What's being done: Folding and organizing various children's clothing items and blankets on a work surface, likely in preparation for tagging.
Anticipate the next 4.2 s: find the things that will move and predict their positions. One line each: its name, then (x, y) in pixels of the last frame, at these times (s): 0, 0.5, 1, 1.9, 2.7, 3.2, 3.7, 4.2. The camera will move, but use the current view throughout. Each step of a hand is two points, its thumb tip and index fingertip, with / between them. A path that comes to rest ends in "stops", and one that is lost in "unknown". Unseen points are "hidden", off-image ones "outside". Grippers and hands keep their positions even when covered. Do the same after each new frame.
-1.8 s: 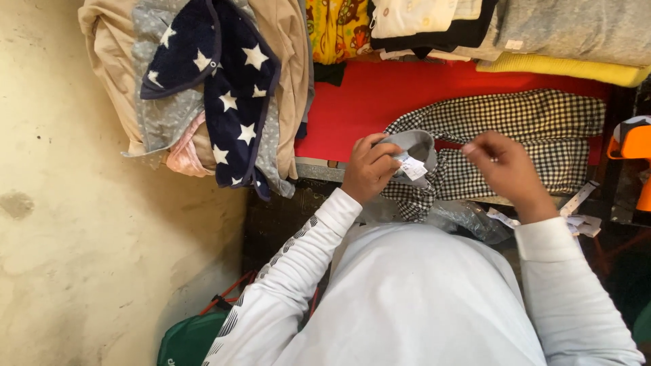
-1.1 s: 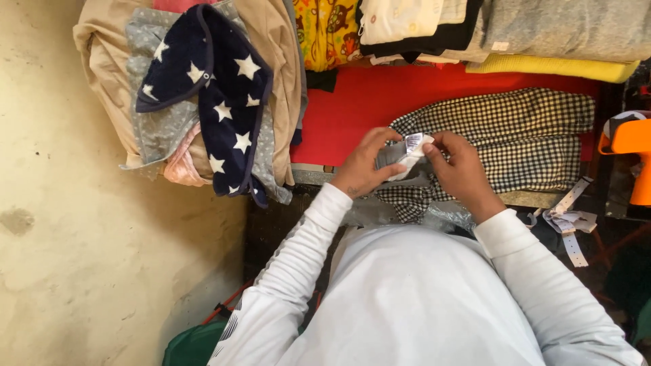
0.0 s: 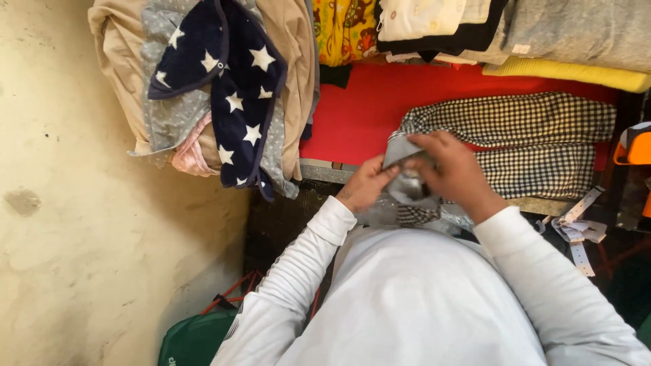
black-and-white checkered pants: (486, 150) (500, 145) (496, 146) (498, 146) (504, 141) (463, 150) (421, 145) (454, 124)
left hand: (401, 168)/(407, 161) (409, 152)/(413, 154) (382, 162)/(400, 141) (402, 168)/(410, 145) (394, 171)/(385, 175) (359, 146)/(358, 148) (355, 147)/(327, 126) (367, 131)/(360, 76)
right hand: (412, 164)/(411, 137) (446, 137)/(443, 142) (437, 141)/(436, 147) (435, 152)/(447, 145) (451, 119)/(471, 116) (517, 91)/(471, 100) (414, 190)/(428, 145) (439, 168)/(434, 168)

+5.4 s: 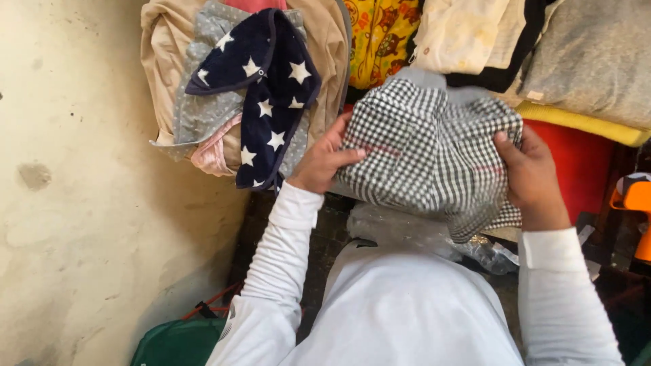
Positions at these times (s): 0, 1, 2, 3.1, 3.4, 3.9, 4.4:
black-and-white checkered pants: (432, 153) (425, 179) (419, 176) (435, 173) (439, 175) (419, 187) (418, 184)
left hand: (363, 153)/(368, 115) (418, 161)/(433, 149) (383, 138)/(388, 135) (372, 163)/(373, 166) (366, 171)/(366, 176) (368, 170)/(371, 155) (386, 168)/(356, 140)
right hand: (498, 135)/(495, 119) (438, 161)/(441, 138) (439, 185)/(445, 176) (379, 152)/(399, 151) (389, 155)/(401, 155) (449, 173)/(445, 160) (473, 173)/(475, 170)

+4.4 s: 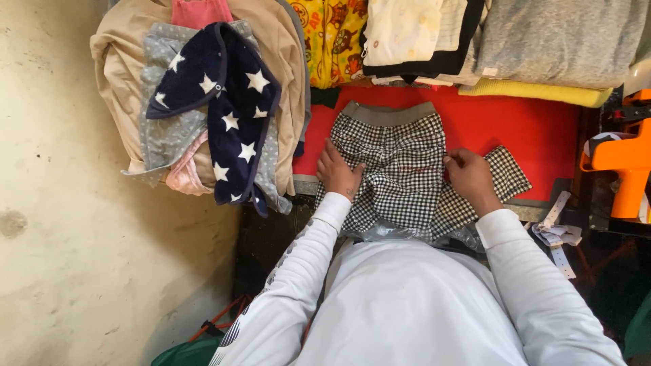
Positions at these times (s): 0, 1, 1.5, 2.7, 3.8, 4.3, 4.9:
black-and-white checkered pants: (399, 175) (221, 81) (229, 75) (212, 77) stops
yellow cartoon-print fleece-lined vest: (331, 37) (331, 37) (331, 37) (331, 37) (312, 26) (393, 167) (396, 160)
left hand: (361, 164)/(327, 141) (122, 57)/(57, 36) (221, 167)/(215, 181) (362, 175)/(347, 157) (285, 111)/(286, 96) (362, 201)/(345, 194) (398, 190)/(388, 153)
right hand: (446, 157)/(449, 154) (225, 66)/(246, 21) (293, 192)/(298, 184) (394, 124)/(396, 114) (353, 87)/(342, 70) (444, 190)/(437, 188) (407, 178)/(409, 159)

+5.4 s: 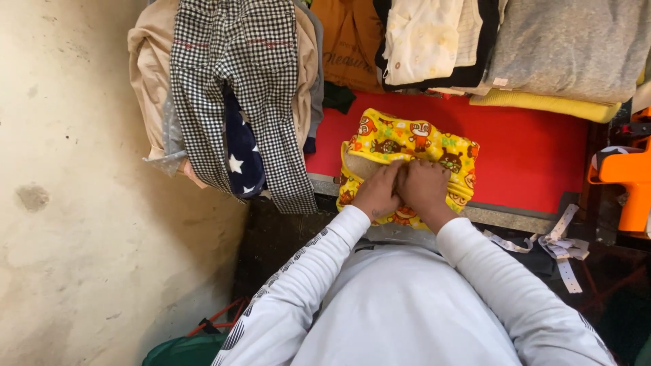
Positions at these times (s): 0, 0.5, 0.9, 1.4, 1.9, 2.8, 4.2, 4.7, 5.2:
yellow cartoon-print fleece-lined vest: (409, 163) (406, 161) (482, 149) (415, 157) (416, 160) (421, 157) (459, 158) (448, 162) (449, 161)
left hand: (400, 195)/(402, 159) (370, 171)/(377, 155) (326, 141)/(332, 134) (398, 192)/(405, 176) (388, 161)/(389, 139) (406, 208)/(408, 186) (416, 208)/(416, 192) (369, 172)/(371, 174) (425, 198)/(420, 159)
right hand: (401, 170)/(413, 169) (476, 178)/(480, 183) (597, 160)/(595, 170) (498, 156)/(493, 161) (447, 191)/(459, 163) (438, 210)/(440, 200) (434, 191)/(437, 168) (434, 176)/(438, 157) (437, 181)/(433, 178)

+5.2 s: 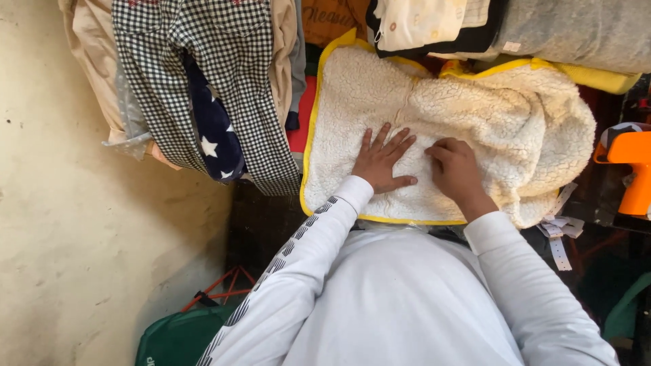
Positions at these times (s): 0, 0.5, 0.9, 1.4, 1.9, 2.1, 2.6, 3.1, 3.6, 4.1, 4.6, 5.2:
yellow cartoon-print fleece-lined vest: (446, 137) (441, 137) (443, 137) (443, 137) (444, 135) (443, 135) (443, 136) (439, 136) (433, 142) (435, 143) (436, 138) (437, 137)
left hand: (418, 179)/(414, 135) (418, 181)/(413, 134) (417, 182)/(414, 134) (418, 189)/(414, 134) (415, 192)/(413, 134) (415, 192)/(413, 134) (416, 193)/(413, 135) (416, 192)/(413, 135) (419, 184)/(414, 137) (415, 187)/(412, 137) (415, 187)/(412, 135) (415, 180)/(411, 138)
right hand: (431, 158)/(427, 154) (446, 146)/(445, 144) (418, 173)/(419, 169) (441, 151)/(443, 150) (429, 154)/(431, 152) (443, 147)/(442, 147) (426, 158)/(427, 155) (433, 158)/(432, 152) (421, 173)/(418, 170) (471, 151)/(467, 151) (445, 157)/(446, 163) (466, 151)/(464, 149)

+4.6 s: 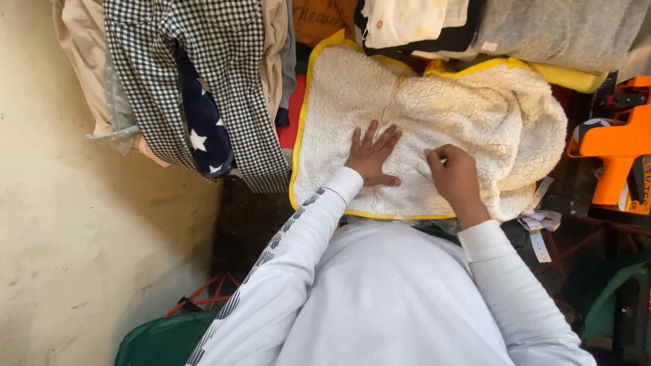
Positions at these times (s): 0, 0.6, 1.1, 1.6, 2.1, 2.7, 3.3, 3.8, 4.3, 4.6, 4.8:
left hand: (402, 182)/(399, 131) (402, 174)/(398, 134) (388, 177)/(389, 142) (401, 165)/(404, 141) (376, 151)/(383, 141) (448, 165)/(453, 150) (389, 146)/(394, 134) (416, 152)/(421, 140) (442, 188)/(441, 140) stops
right hand: (430, 152)/(432, 158) (450, 145)/(448, 143) (420, 156)/(420, 150) (407, 162)/(407, 157) (431, 159)/(430, 168) (455, 186)/(453, 180) (475, 187)/(476, 169) (473, 176)/(471, 164) (460, 172)/(464, 165) (453, 163)/(459, 153) (472, 157)/(471, 147)

